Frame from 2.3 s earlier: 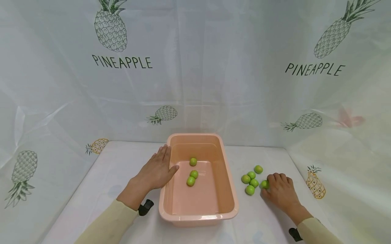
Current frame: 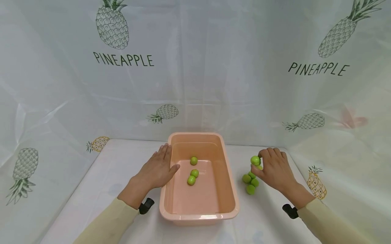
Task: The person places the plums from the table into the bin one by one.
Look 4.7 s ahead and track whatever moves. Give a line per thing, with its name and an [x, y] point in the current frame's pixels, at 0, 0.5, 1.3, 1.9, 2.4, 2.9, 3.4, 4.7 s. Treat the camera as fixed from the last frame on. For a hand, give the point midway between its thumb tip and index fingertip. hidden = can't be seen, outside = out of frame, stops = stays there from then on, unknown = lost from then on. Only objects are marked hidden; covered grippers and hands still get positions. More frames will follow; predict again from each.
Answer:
green plum: [255, 161] [229, 156] [207, 164] [198, 183] stops
right hand: [261, 164] [233, 159] [209, 167] [209, 166] [210, 164] [238, 157] [256, 177] [255, 193]

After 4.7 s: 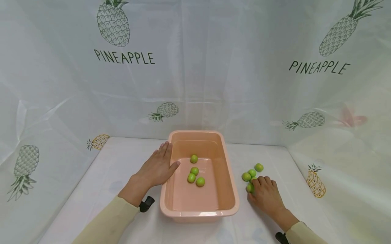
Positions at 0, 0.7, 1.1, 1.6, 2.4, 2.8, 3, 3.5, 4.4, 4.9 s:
green plum: [250, 188] [249, 182] [249, 177] [249, 173] [248, 168] [247, 162] [245, 154] [227, 145] [207, 148] [207, 150]
right hand: [255, 192] [254, 185] [254, 180] [254, 176] [254, 171] [253, 164] [250, 157] [231, 148] [211, 151] [212, 152]

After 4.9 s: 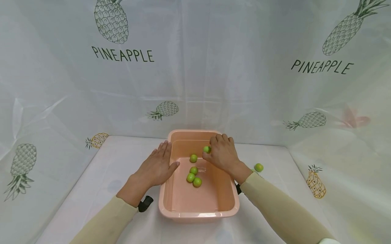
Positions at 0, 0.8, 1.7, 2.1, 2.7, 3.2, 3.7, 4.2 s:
green plum: [207, 150] [201, 167] stops
green plum: [259, 167] [259, 167] [259, 167] [258, 168] [257, 168] [257, 167] [260, 164] [261, 158]
right hand: [212, 152] [213, 147] [259, 153] [263, 164] [264, 170] [264, 170] [266, 168] [267, 161]

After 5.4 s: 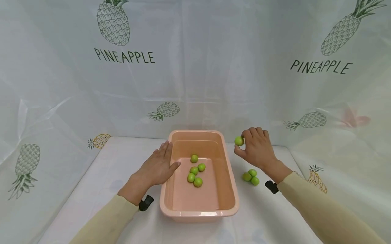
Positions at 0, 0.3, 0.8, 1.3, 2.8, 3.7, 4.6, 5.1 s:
green plum: [239, 141] [222, 145] [209, 154] [208, 158] [203, 178] stops
right hand: [244, 145] [227, 149] [213, 159] [212, 163] [213, 160] [253, 160] [259, 184] [259, 187]

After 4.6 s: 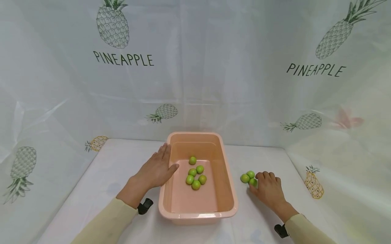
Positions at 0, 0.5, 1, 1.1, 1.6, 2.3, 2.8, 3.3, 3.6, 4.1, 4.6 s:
green plum: [254, 182] [253, 183] [263, 183] [265, 183] [262, 168] [250, 157] [232, 154] [211, 170] [210, 172] [203, 190] [203, 190]
right hand: [257, 185] [257, 188] [269, 189] [271, 188] [267, 173] [255, 160] [237, 157] [213, 173] stops

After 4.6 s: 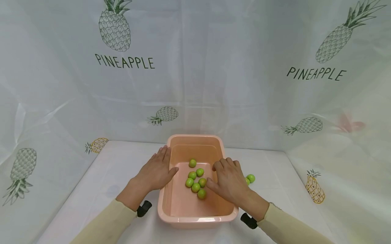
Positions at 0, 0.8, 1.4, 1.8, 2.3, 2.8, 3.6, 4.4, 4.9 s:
green plum: [250, 178] [250, 178] [250, 178] [251, 178] [253, 177] [260, 167] [244, 154] [211, 160] [192, 178]
right hand: [213, 177] [240, 161] [259, 177] [256, 181] [259, 180] [265, 172] [250, 158] [214, 165] [194, 182]

